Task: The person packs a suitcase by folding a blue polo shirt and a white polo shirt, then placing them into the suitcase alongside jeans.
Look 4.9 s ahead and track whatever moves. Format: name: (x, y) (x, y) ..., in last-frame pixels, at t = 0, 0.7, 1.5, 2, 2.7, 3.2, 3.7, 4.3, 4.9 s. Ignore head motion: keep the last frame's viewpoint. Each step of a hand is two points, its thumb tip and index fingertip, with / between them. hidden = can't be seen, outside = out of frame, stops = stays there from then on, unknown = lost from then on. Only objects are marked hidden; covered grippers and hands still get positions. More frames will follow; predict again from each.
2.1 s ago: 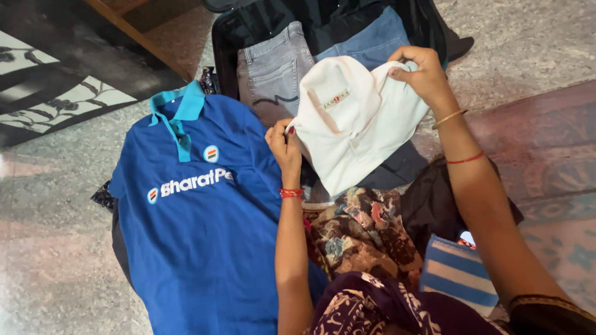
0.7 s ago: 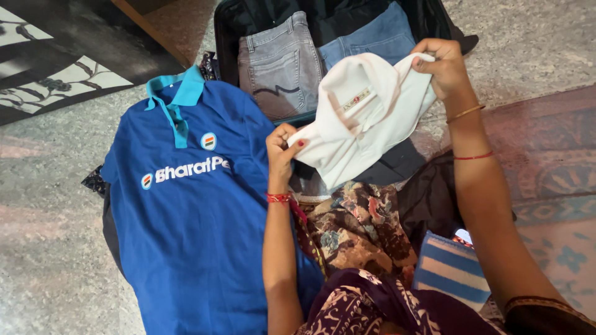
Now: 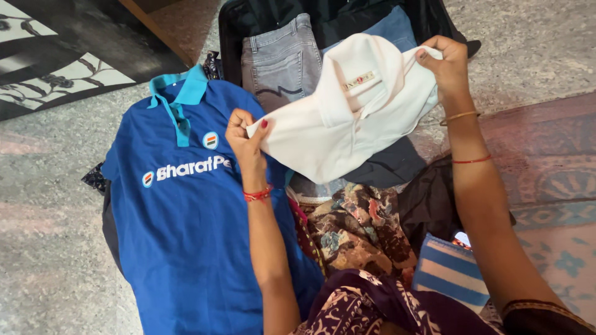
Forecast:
white polo shirt: (352, 126) (351, 140) (404, 185) (393, 186) (361, 104) (361, 109) (361, 109) (383, 130) (371, 152)
left hand: (267, 121)/(252, 127) (276, 133)/(273, 128) (272, 204)/(265, 195) (235, 208)/(235, 190) (280, 135)/(274, 127) (321, 167)/(307, 138) (335, 193)/(333, 166) (303, 201)/(304, 173) (328, 235)/(325, 219)
right hand: (414, 54)/(418, 55) (409, 85)/(412, 80) (476, 132)/(463, 125) (460, 83)/(457, 70) (431, 50)/(433, 40) (412, 123)/(424, 104) (408, 161)/(400, 138) (512, 161)/(494, 132) (441, 173)/(436, 150)

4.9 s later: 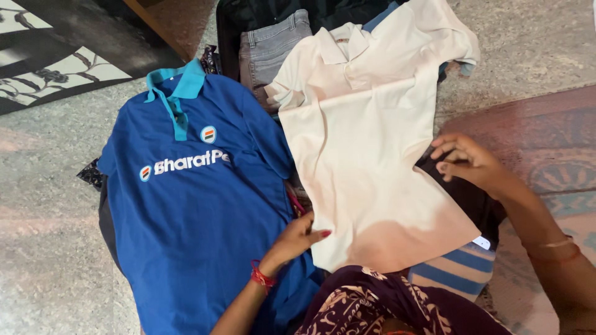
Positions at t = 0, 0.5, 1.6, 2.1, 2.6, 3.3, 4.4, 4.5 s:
left hand: (326, 232)/(323, 217) (297, 132)/(288, 134) (286, 160)/(276, 168) (349, 76)/(353, 66) (337, 93)/(345, 77) (333, 82)/(342, 69) stops
right hand: (441, 170)/(435, 146) (419, 89)/(435, 82) (439, 117)/(449, 108) (375, 75)/(365, 58) (376, 92)/(347, 73) (352, 78)/(351, 65) (349, 65)/(352, 64) (349, 64)/(351, 63)

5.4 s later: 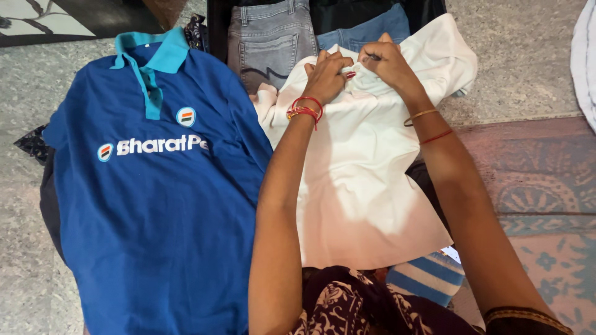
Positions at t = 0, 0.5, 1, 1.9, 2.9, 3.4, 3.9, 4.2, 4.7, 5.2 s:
left hand: (343, 80)/(355, 71) (353, 74)/(349, 68) (349, 75)/(349, 66) (355, 77)/(348, 71) (338, 62)/(340, 61) (329, 60)/(336, 53) (341, 70)/(350, 59) (342, 69)/(350, 61) (344, 68)/(353, 62) (351, 72)/(351, 63)
right hand: (361, 62)/(362, 65) (356, 69)/(359, 65) (355, 66)/(362, 63) (354, 74)/(356, 69) (358, 68)/(358, 64) (351, 76)/(349, 58) (356, 67)/(360, 59) (360, 64)/(359, 58) (364, 60)/(366, 55) (356, 66)/(360, 60)

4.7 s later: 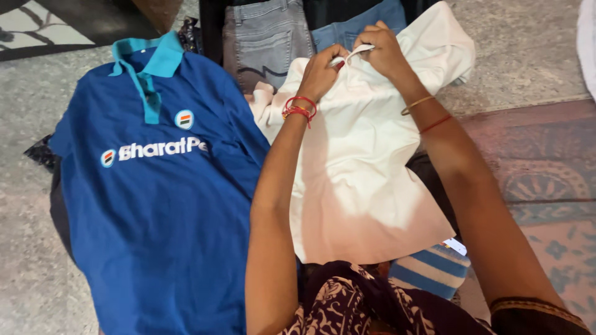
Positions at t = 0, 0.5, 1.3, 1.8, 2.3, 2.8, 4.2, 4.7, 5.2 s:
white polo shirt: (357, 144) (356, 146) (356, 147) (356, 147) (354, 145) (353, 148) (370, 119) (359, 135) (351, 130)
left hand: (336, 64)/(345, 57) (344, 68)/(343, 59) (339, 63)/(336, 57) (335, 57)/(331, 58) (340, 70)/(329, 71) (315, 71)/(310, 57) (302, 29)/outside (276, 76)/(258, 52) (245, 50)/(241, 42)
right hand: (357, 55)/(358, 50) (349, 62)/(353, 55) (346, 70)/(341, 56) (346, 68)/(350, 59) (366, 41)/(363, 36) (368, 76)/(356, 67) (428, 4)/outside (402, 55)/(395, 41) (395, 60)/(392, 57)

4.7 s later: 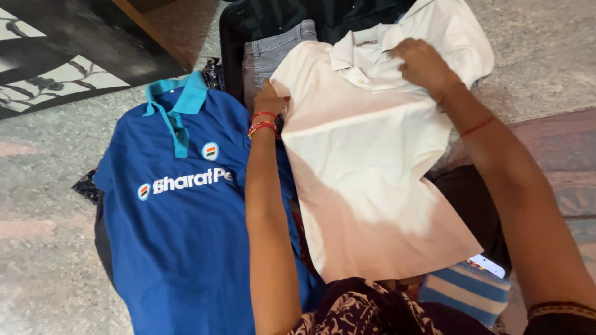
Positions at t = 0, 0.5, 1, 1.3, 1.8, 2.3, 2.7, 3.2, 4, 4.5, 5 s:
white polo shirt: (368, 149) (360, 144) (366, 142) (365, 143) (358, 144) (365, 140) (366, 139) (370, 135) (368, 135) (366, 134) (359, 133)
left hand: (285, 99)/(267, 80) (254, 80)/(251, 73) (327, 113)/(324, 105) (326, 112)/(320, 109) (320, 111)/(316, 112) (318, 104)/(312, 110) (313, 98)/(308, 106) (314, 102)/(308, 111) (315, 104)/(309, 112) (312, 107)/(307, 113) (286, 113)/(279, 97)
right hand: (401, 69)/(392, 57) (397, 73)/(393, 71) (395, 68)/(390, 68) (356, 69)/(349, 63) (339, 66)/(339, 38) (358, 74)/(355, 65) (408, 79)/(407, 79) (410, 73)/(408, 76) (407, 77)/(402, 80) (409, 80)/(403, 83) (418, 90)/(414, 90)

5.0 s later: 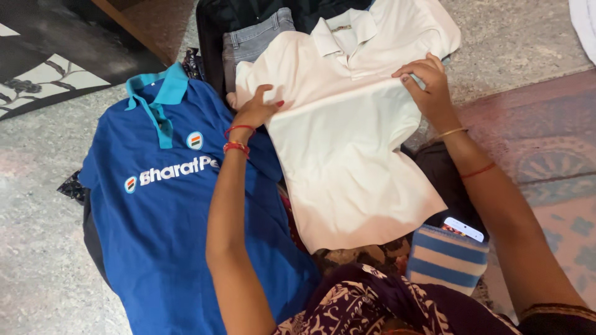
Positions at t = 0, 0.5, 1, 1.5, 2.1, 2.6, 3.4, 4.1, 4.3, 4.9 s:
white polo shirt: (346, 124) (337, 126) (336, 123) (335, 121) (337, 127) (335, 125) (337, 119) (349, 118) (355, 121) (359, 134)
left hand: (273, 107)/(266, 91) (248, 85)/(239, 56) (260, 92)/(235, 66) (256, 96)/(242, 68) (261, 101)/(249, 72) (243, 91)/(240, 67) (264, 166)/(250, 155) (270, 178)/(262, 174) (288, 192)/(285, 181) (252, 241)/(264, 229)
right hand: (402, 78)/(398, 78) (390, 60)/(389, 64) (424, 69)/(435, 48) (432, 50)/(424, 51) (434, 58)/(422, 56) (425, 60)/(414, 56) (411, 108)/(408, 112) (417, 129)/(409, 114) (438, 137)/(427, 121) (460, 160)/(454, 119)

